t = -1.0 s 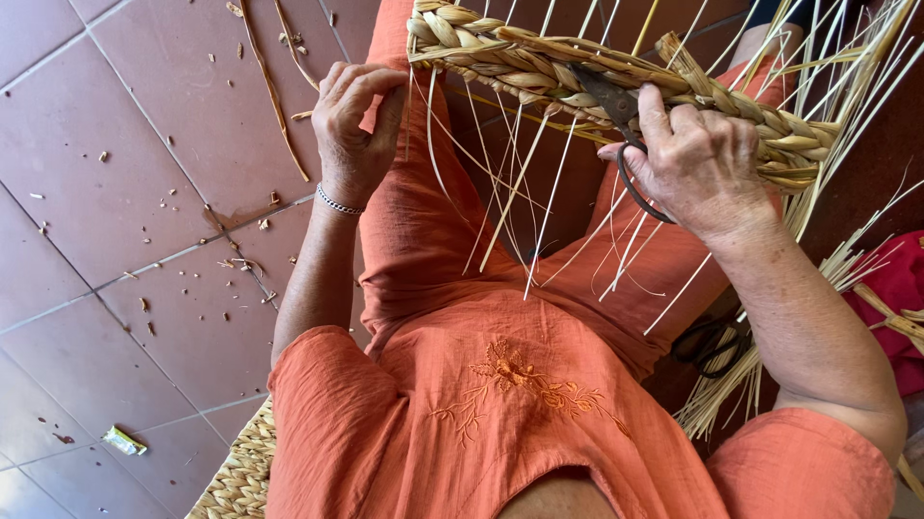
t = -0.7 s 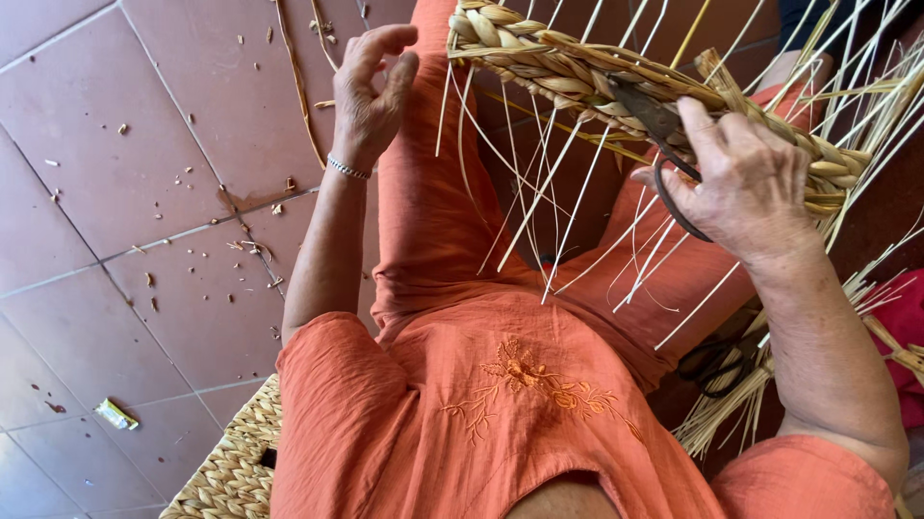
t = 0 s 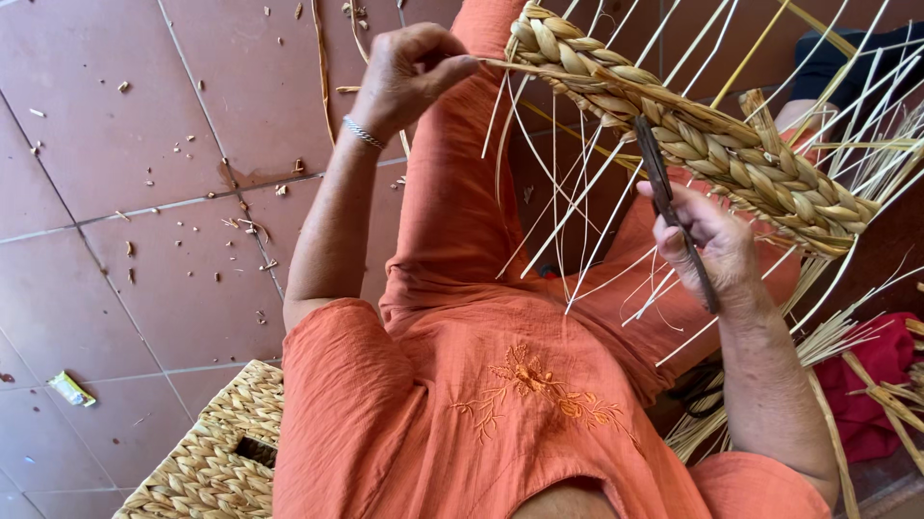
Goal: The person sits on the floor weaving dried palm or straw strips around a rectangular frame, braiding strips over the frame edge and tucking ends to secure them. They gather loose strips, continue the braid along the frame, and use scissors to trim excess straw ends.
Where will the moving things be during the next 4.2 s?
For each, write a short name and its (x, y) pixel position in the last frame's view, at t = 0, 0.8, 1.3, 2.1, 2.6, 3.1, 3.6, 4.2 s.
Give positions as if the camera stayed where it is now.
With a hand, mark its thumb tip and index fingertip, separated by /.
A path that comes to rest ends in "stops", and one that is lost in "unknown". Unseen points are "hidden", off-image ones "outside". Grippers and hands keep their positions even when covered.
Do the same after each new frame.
wire frame with braided straw: (693, 127) (700, 96) stops
dark metal scissors: (670, 209) (437, 181) (439, 171) (438, 161) (438, 151) (442, 147) (451, 141) (521, 157)
long dried straw strips: (323, 69) (323, 69) (323, 69) (324, 76) (378, 103) (375, 45) (324, 26) (422, 52)
left hand: (469, 66)/(462, 58) (397, 113)/(388, 112) (404, 113)/(394, 116) (343, 115)/(332, 96) (404, 160)/(400, 151) (379, 44)/(362, 43) (355, 67)/(358, 70) (420, 123)/(412, 126)
right hand: (656, 232)/(649, 182) (433, 193)/(420, 179) (435, 174)/(420, 167) (442, 153)/(421, 168) (441, 141)/(421, 158) (444, 131)/(424, 151) (442, 146)/(431, 123) (507, 184)/(504, 147)

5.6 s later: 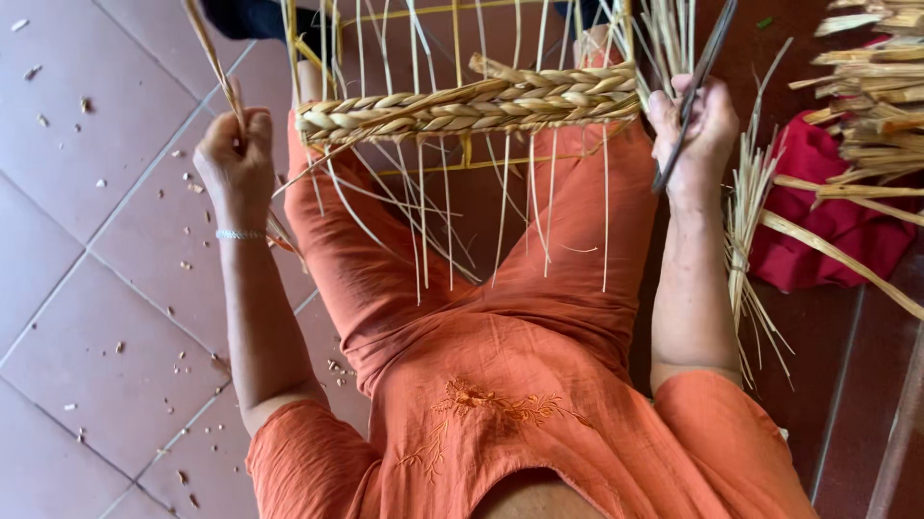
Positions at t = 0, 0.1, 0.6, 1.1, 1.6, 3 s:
wire frame with braided straw: (474, 107) (468, 104) (464, 103) outside outside outside
dark metal scissors: (692, 95) (681, 90) (668, 83) outside outside outside
long dried straw strips: (228, 94) (253, 70) (268, 104) outside outside hidden
left hand: (258, 115)/(262, 114) (271, 94)/(275, 106) (291, 112)/(292, 107) outside outside unknown
right hand: (655, 94)/(673, 82) (654, 95)/(670, 78) (638, 99)/(646, 72) outside outside outside

